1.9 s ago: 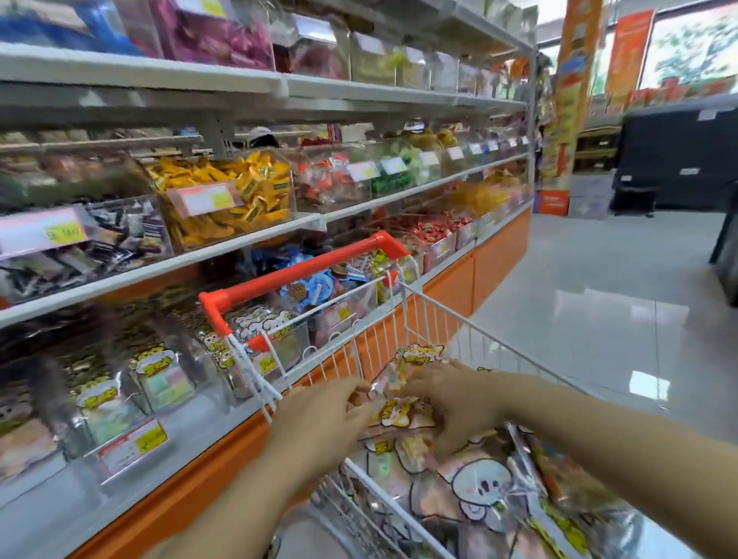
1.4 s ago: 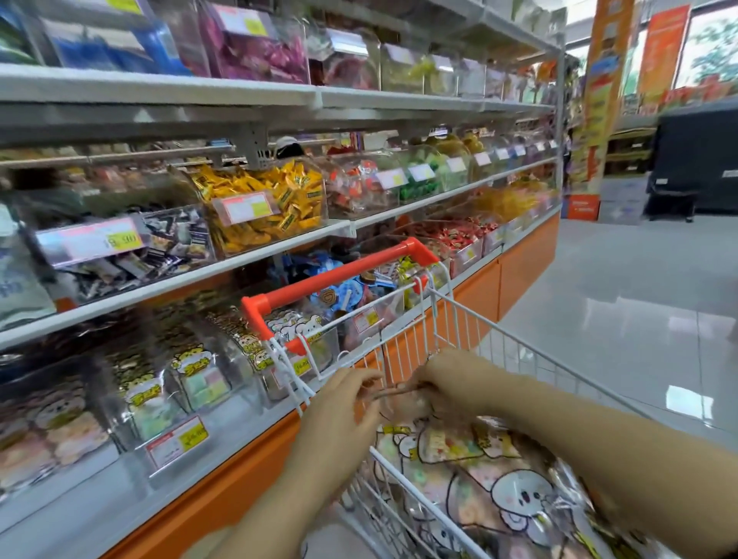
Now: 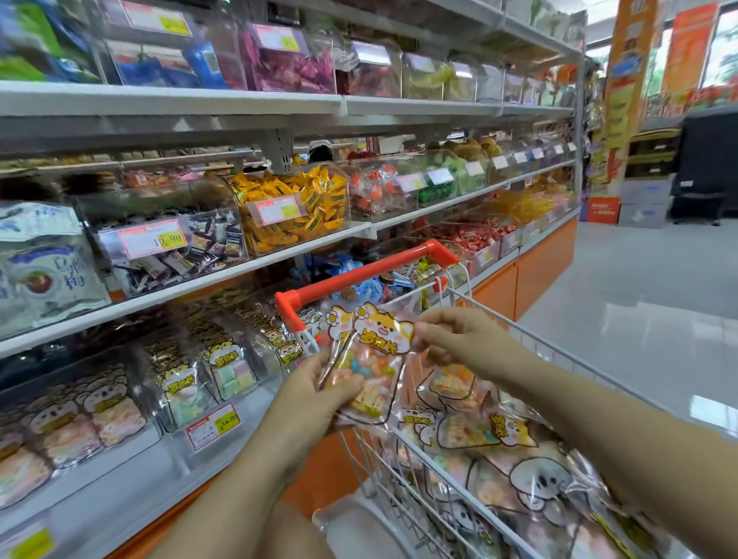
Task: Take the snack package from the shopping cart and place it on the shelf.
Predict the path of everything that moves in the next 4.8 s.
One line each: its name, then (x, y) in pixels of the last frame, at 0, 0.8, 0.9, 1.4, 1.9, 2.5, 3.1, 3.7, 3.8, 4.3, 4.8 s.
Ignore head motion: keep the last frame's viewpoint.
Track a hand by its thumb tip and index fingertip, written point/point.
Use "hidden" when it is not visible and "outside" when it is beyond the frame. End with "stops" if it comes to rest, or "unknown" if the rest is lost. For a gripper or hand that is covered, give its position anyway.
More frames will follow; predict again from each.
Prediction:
yellow fox candy packet: (367, 367) (347, 379) (349, 369) hidden hidden hidden hidden hidden hidden hidden hidden
yellow fox candy packet: (454, 384) (390, 350) (366, 381) (352, 370) (331, 376) hidden hidden hidden hidden hidden hidden
yellow fox candy packet: hidden hidden hidden (447, 385) (438, 342) (283, 376) (5, 505) outside outside outside outside
left hand: (362, 381)/(345, 351) (337, 374)/(350, 357) (345, 361)/(361, 360) (345, 374)/(333, 335) (315, 377)/(329, 362) (283, 385)/(291, 378) outside outside outside outside outside
right hand: (413, 335)/(413, 341) (418, 351)/(398, 350) (401, 380)/(381, 383) (441, 404)/(444, 360) (450, 320)/(448, 334) (303, 431)/(285, 398) (26, 504)/(11, 471) outside outside outside outside

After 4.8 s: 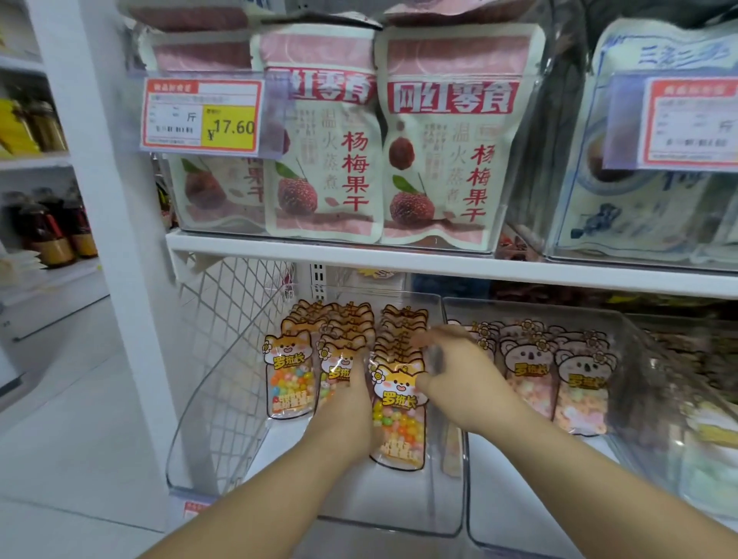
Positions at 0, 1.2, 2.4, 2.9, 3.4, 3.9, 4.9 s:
yellow fox candy packet: (398, 413) (393, 430) hidden hidden hidden hidden hidden
left hand: (383, 438)/(365, 346) (386, 401)/(372, 352) unknown

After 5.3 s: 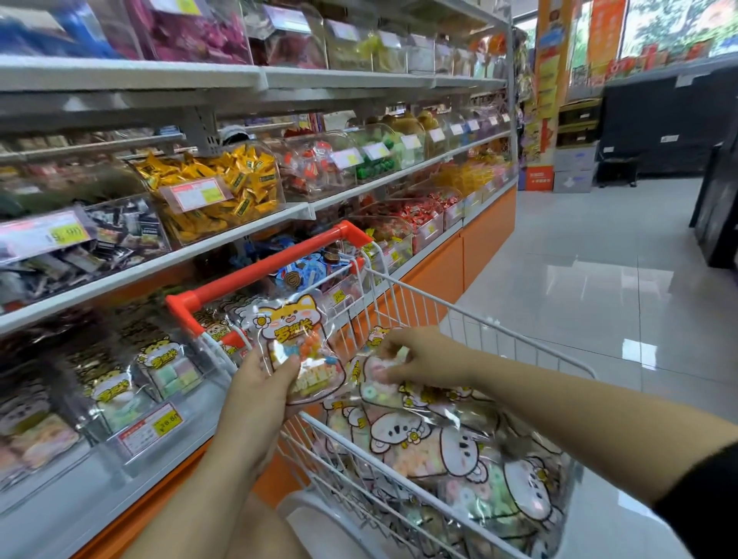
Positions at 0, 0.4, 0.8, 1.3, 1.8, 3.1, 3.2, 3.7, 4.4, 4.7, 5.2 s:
yellow fox candy packet: (297, 349) (274, 351) (272, 350) (266, 349) (279, 341) (211, 372) hidden hidden hidden hidden hidden
yellow fox candy packet: hidden (393, 345) (385, 343) (383, 317) (335, 328) (270, 288) (215, 361) outside outside outside outside
cow marshmallow packet: (390, 378) (410, 422) (434, 440) (434, 440) (434, 440) (434, 440) hidden hidden hidden hidden hidden
left hand: (299, 355)/(291, 342) (283, 348)/(272, 336) (284, 346)/(270, 334) (280, 342)/(254, 330) (310, 331)/(302, 329) (215, 373)/(243, 367) (154, 377)/(223, 369) outside outside outside outside
right hand: (377, 380)/(382, 367) (405, 401)/(399, 400) (380, 357)/(382, 326) (379, 313)/(393, 313) (332, 305)/(341, 301) (314, 296)/(277, 288) (260, 362)/(218, 365) (24, 469)/outside outside outside outside

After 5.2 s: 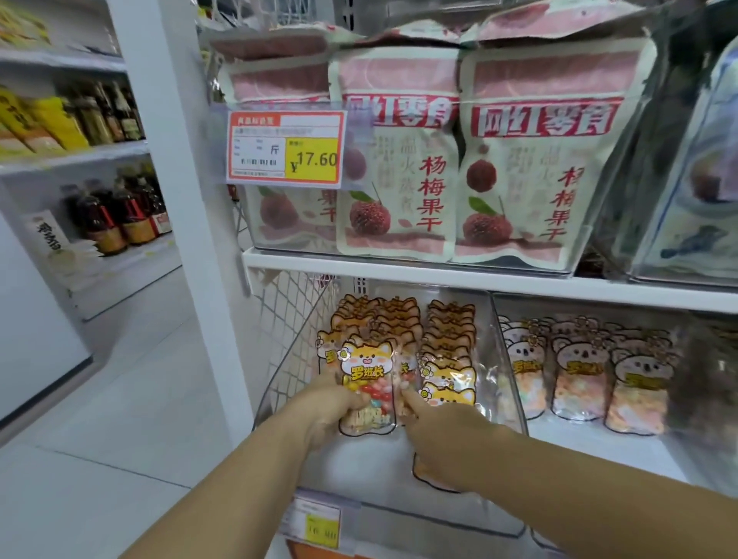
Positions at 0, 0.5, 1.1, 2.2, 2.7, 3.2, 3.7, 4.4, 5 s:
yellow fox candy packet: (446, 432) (446, 432) (448, 403) (451, 393) (441, 397) (444, 397) (451, 398) (455, 423) hidden
yellow fox candy packet: (368, 386) (384, 396) (389, 395) (396, 388) (393, 393) (392, 391) (391, 392) (402, 418) hidden
left hand: (365, 414)/(364, 381) (379, 408)/(338, 365) (388, 432)/(358, 375) (389, 410)/(361, 371) (392, 413)/(360, 360) (383, 408)/(362, 359) (377, 407)/(361, 362) (400, 417)/(398, 364) unknown
right hand: (431, 449)/(415, 429) (430, 466)/(418, 447) (441, 480)/(440, 470) (412, 431)/(455, 380) (404, 432)/(435, 390) (405, 438)/(402, 432) (417, 453)/(424, 382) (419, 467)/(410, 389) unknown

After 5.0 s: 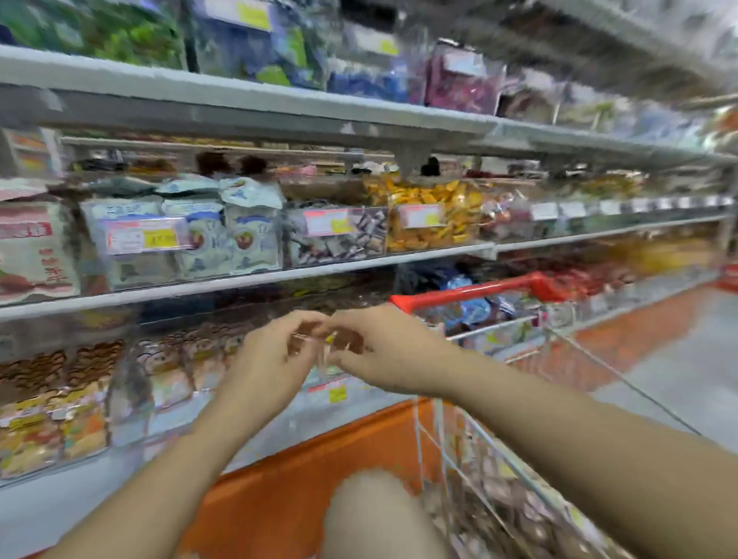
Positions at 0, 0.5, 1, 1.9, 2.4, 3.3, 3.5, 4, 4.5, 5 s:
cow marshmallow packet: hidden (622, 539) (622, 539) (594, 389) (550, 389) (541, 384) (548, 384) (484, 355) (476, 367) (507, 369)
cow marshmallow packet: hidden outside outside (689, 427) (618, 425) (619, 424) (630, 425) (554, 382) (539, 392) (572, 403)
koala candy packet: hidden hidden hidden hidden (697, 542) (684, 538) (692, 558) (676, 480) (670, 446) (662, 504)
koala candy packet: hidden hidden hidden hidden (673, 483) (636, 483) (643, 487) (620, 418) (619, 446) (619, 446)
left hand: (317, 342)/(334, 328) (542, 418)/(550, 406) (543, 434)/(544, 431) (671, 445)/(599, 394) (607, 442)/(560, 387) (608, 436)/(545, 374) (634, 435)/(548, 370) (556, 382)/(464, 334) (527, 397)/(464, 350) (557, 403)/(491, 354)
right hand: (330, 353)/(321, 341) (648, 469)/(620, 437) (697, 511)/(689, 463) (663, 393)/(668, 395) (720, 545)/(708, 482) (650, 530)/(664, 479) outside/(646, 451) (662, 493)/(645, 448) (655, 449)/(670, 402) (722, 523)/(680, 479)

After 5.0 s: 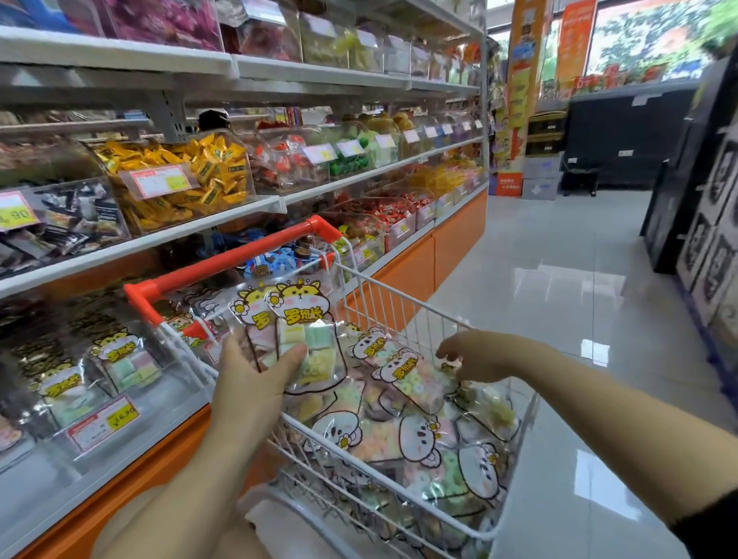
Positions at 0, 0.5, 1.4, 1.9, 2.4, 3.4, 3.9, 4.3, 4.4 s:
cow marshmallow packet: (259, 325) (262, 328) (104, 402) outside (26, 354) hidden hidden hidden hidden
cow marshmallow packet: (307, 337) (309, 341) (140, 399) hidden hidden hidden hidden hidden hidden
cow marshmallow packet: (487, 407) (493, 408) outside outside outside (75, 345) (77, 351) (73, 343) (72, 341)
left hand: (303, 341)/(246, 315) (305, 345)/(247, 315) (153, 415)/(117, 380) (33, 502)/outside (83, 360)/(18, 341) (157, 381)/(115, 391) (139, 394)/(112, 374) unknown
right hand: (457, 375)/(435, 354) (463, 425)/(445, 374) (139, 395)/(180, 351) outside/(7, 429) (113, 352)/(95, 334) (149, 363)/(155, 332) (140, 345)/(120, 355) unknown

